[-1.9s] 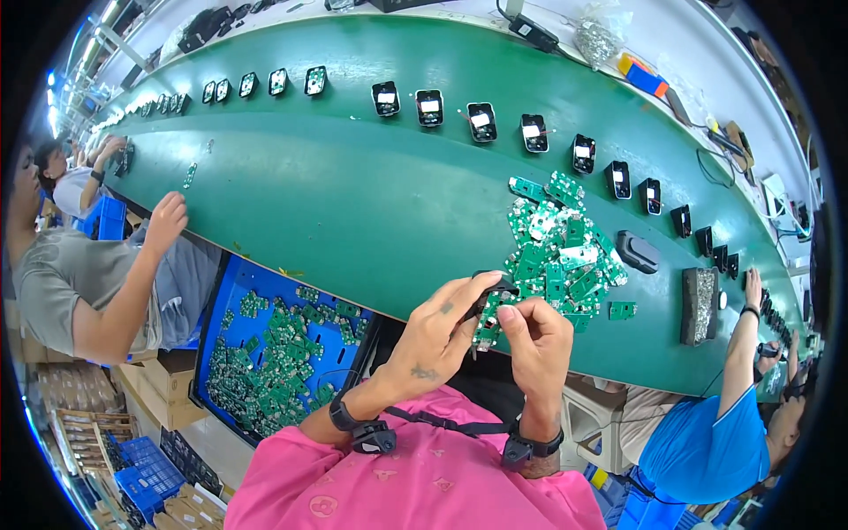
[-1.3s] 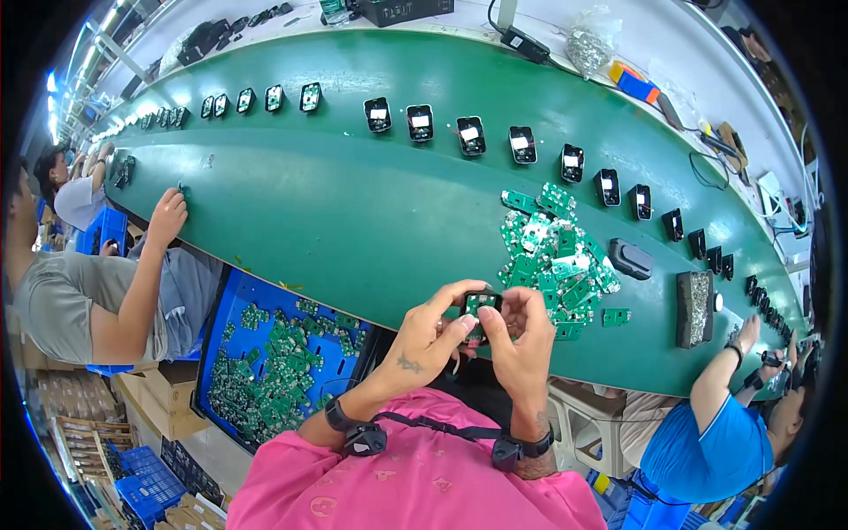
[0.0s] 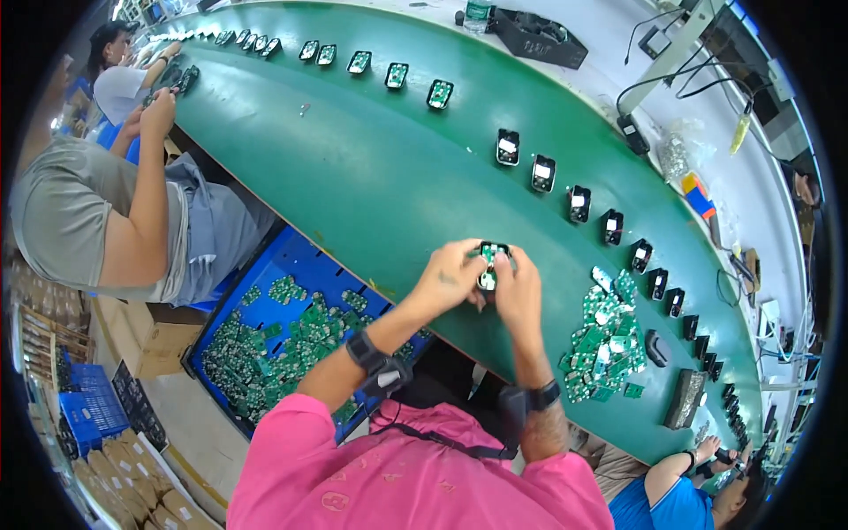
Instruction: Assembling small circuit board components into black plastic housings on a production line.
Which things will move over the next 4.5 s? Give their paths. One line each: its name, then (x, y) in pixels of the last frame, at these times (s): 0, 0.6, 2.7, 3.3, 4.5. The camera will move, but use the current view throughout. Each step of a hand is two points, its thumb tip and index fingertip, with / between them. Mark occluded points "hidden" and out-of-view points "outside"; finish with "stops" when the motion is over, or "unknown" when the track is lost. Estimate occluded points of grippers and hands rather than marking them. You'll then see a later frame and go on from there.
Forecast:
black plastic housing: (492, 266) (477, 237) (457, 110) stops
green circuit board: (492, 265) (478, 235) (458, 109) stops
black plastic housing: (507, 147) (507, 147) (507, 147) (507, 147) (520, 293)
green circuit board: hidden hidden (535, 316) (529, 317) (527, 299)
left hand: (482, 257)/(487, 254) (473, 267)/(474, 207) (522, 322)/(517, 325) (501, 318)/(497, 313) (523, 306)/(528, 275)
right hand: (499, 254)/(495, 252) (486, 236)/(481, 228) (553, 315)/(546, 328) (548, 318)/(542, 329) (547, 300)/(543, 300)

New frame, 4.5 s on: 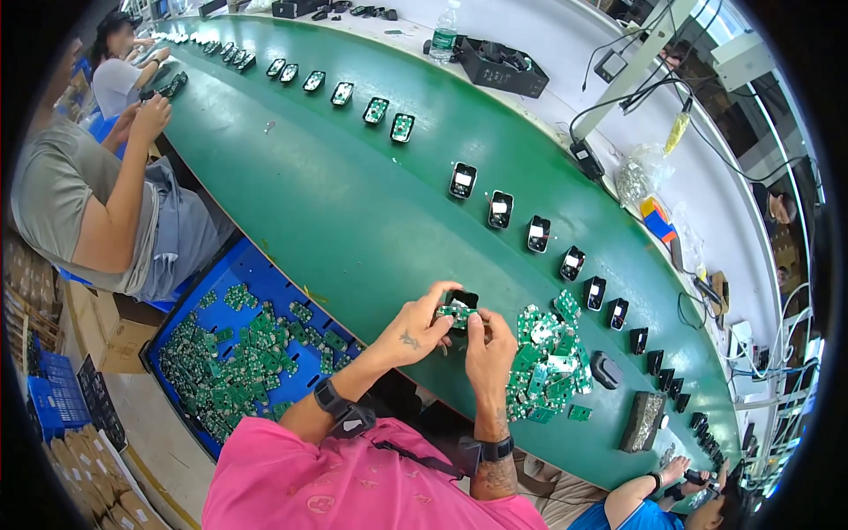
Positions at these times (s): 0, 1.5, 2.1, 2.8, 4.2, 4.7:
black plastic housing: (458, 311) (467, 371) (436, 407) (451, 433) (512, 400) (491, 387)
green circuit board: (457, 314) (484, 383) (433, 425) (449, 449) (510, 415) (491, 398)
left hand: (451, 319)/(459, 290) (454, 389)/(481, 363) (421, 425)/(435, 392) (434, 447)/(461, 426) (487, 417)/(518, 391) (474, 402)/(486, 368)
right hand: (477, 315)/(475, 317) (476, 394)/(476, 392) (443, 430)/(446, 430) (453, 448)/(455, 449) (502, 420)/(506, 420) (496, 408)/(500, 407)

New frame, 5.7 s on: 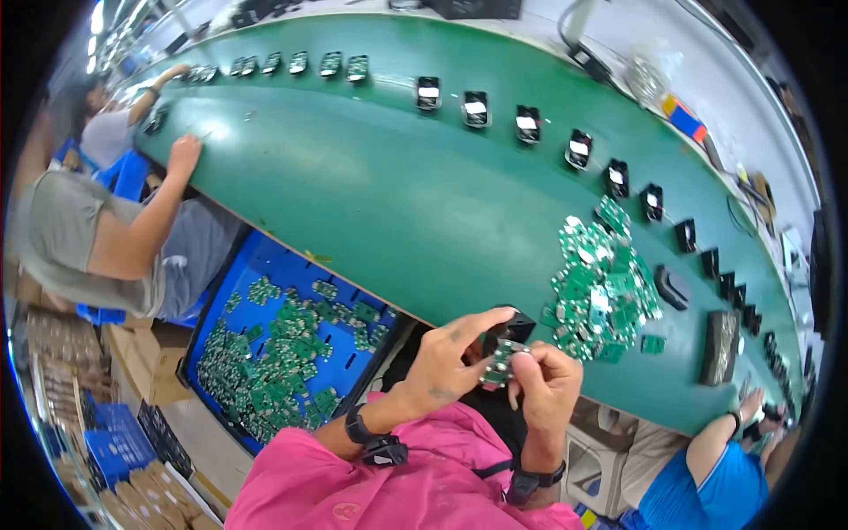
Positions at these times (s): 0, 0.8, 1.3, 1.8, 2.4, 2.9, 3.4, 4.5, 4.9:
black plastic housing: (507, 333) (522, 337) (508, 336) (514, 333) (364, 96) (369, 75) stops
green circuit board: (502, 362) (518, 349) (507, 337) (514, 332) (364, 94) (368, 73) stops
black plastic housing: (428, 93) (428, 93) (428, 93) (428, 93) (428, 93) (428, 93) (471, 239) (500, 265) (500, 265)
green circuit board: hidden hidden hidden hidden hidden hidden (621, 285) (482, 307) (492, 238)
left hand: (502, 356)/(508, 311) (496, 355)/(517, 312) (494, 344)/(507, 309) (495, 336)/(507, 306) (358, 94)/(363, 79) (404, 102)/(404, 64) (452, 264)/(484, 207) (464, 303)/(476, 296) (449, 287)/(457, 274)
right hand: (520, 353)/(515, 368) (528, 338)/(531, 354) (518, 334)/(528, 343) (521, 325)/(530, 299) (464, 308)/(476, 294) (456, 310)/(467, 301) (618, 290)/(623, 290) (501, 298)/(512, 310) (519, 225)/(522, 248)

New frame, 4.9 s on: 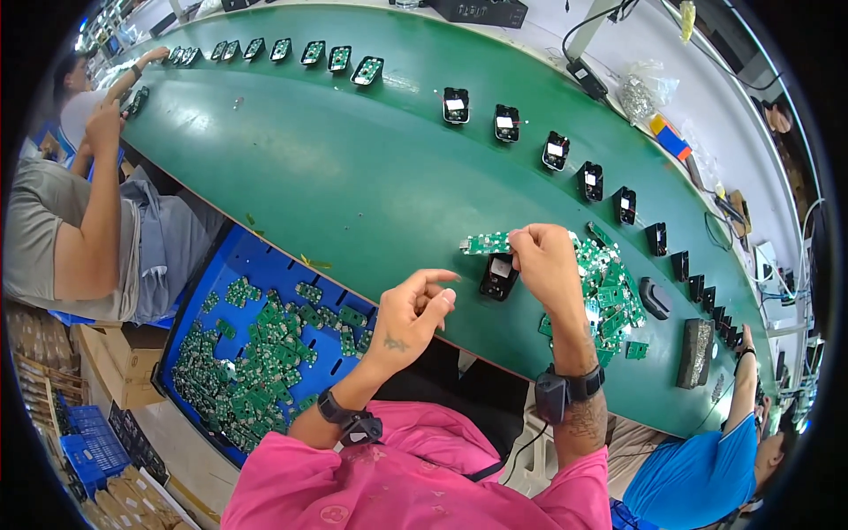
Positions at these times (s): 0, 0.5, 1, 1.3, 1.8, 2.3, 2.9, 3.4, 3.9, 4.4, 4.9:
black plastic housing: (500, 276) (500, 276) (500, 276) (504, 271) (508, 278) (515, 285) (537, 304) (545, 304) (554, 313) (546, 304) (548, 306)
green circuit board: (486, 244) (500, 250) (490, 274) (497, 277) (489, 288) (507, 306) (515, 326) (528, 323) (530, 332) (534, 321) (536, 323)
left hand: (447, 294)/(453, 280) (447, 296)/(451, 280) (448, 296)/(447, 266) (491, 285)/(499, 238) (494, 298)/(505, 257) (493, 311)/(502, 251) (503, 329)/(532, 286) (514, 331)/(539, 277) (518, 335)/(548, 288) (517, 324)/(545, 282) (532, 343)/(536, 279)
right hand: (515, 232)/(516, 255) (525, 246)/(520, 271) (518, 266)/(517, 288) (523, 276)/(521, 293) (500, 288)/(503, 287) (520, 321)/(523, 320) (524, 336)/(527, 333) (533, 334)/(535, 337) (539, 342)/(543, 343) (533, 332)/(537, 328) (555, 332)/(552, 337)

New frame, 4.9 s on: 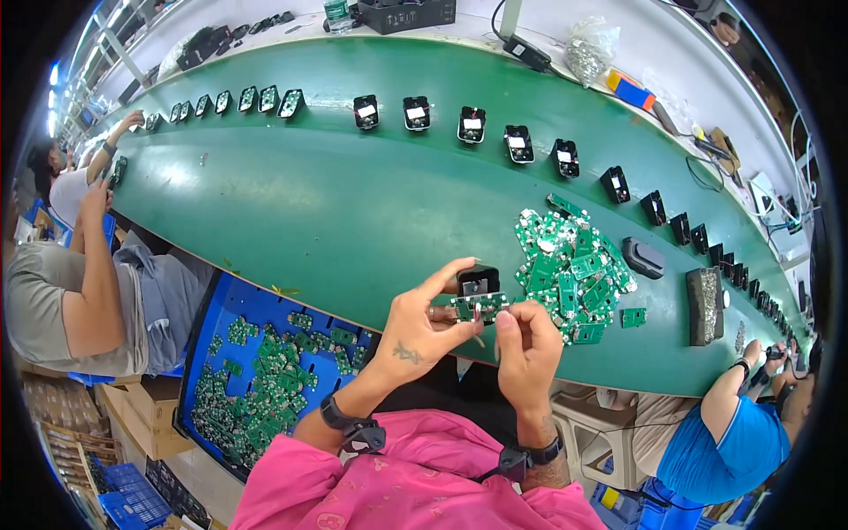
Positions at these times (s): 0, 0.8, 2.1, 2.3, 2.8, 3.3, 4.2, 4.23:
black plastic housing: (478, 286) (516, 317) (536, 329) (543, 332) (552, 328) (530, 301) (325, 109) (323, 109)
green circuit board: (480, 307) (526, 340) (549, 332) (558, 333) (567, 329) (540, 301) (325, 107) (324, 107)
left hand: (479, 329)/(471, 262) (501, 346)/(515, 289) (508, 334)/(520, 294) (513, 332)/(524, 297) (521, 331)/(529, 296) (504, 292)/(510, 269) (316, 110)/(313, 100) (313, 110)/(305, 100)
right hand: (502, 313)/(503, 319) (539, 321)/(532, 332) (529, 333)/(537, 346) (532, 330)/(538, 328) (538, 325)/(545, 296) (522, 288)/(517, 270) (468, 325)/(476, 318) (467, 325)/(475, 318)

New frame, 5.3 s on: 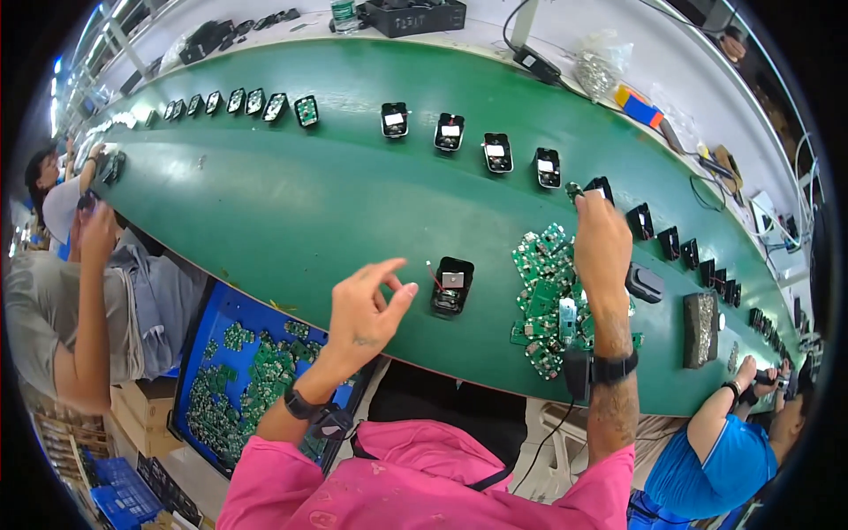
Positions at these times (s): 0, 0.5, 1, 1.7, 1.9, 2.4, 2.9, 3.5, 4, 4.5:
black plastic housing: (452, 285) (452, 285) (452, 285) (425, 272) (403, 288) (397, 317) (380, 321) (395, 354) (400, 349) (366, 355)
green circuit board: (575, 193) (463, 279) (465, 278) (405, 270) (376, 283) (413, 313) (424, 319) (419, 335) stops
left hand: (417, 293)/(407, 256) (441, 288)/(441, 272) (444, 296)/(448, 287) (394, 277)/(409, 240) (375, 287)/(385, 250) (419, 324)/(432, 279) (419, 331)/(417, 275) (418, 348)/(425, 301) (418, 348)/(424, 286) (413, 347)/(412, 279)
right hand: (577, 207)/(582, 213) (480, 285)/(473, 271) (484, 283)/(476, 272) (416, 281)/(426, 265) (397, 290)/(401, 272) (426, 316)/(431, 309) (430, 342)/(433, 338) (440, 339)/(446, 335) (433, 352)/(436, 348) (436, 354)/(438, 354)

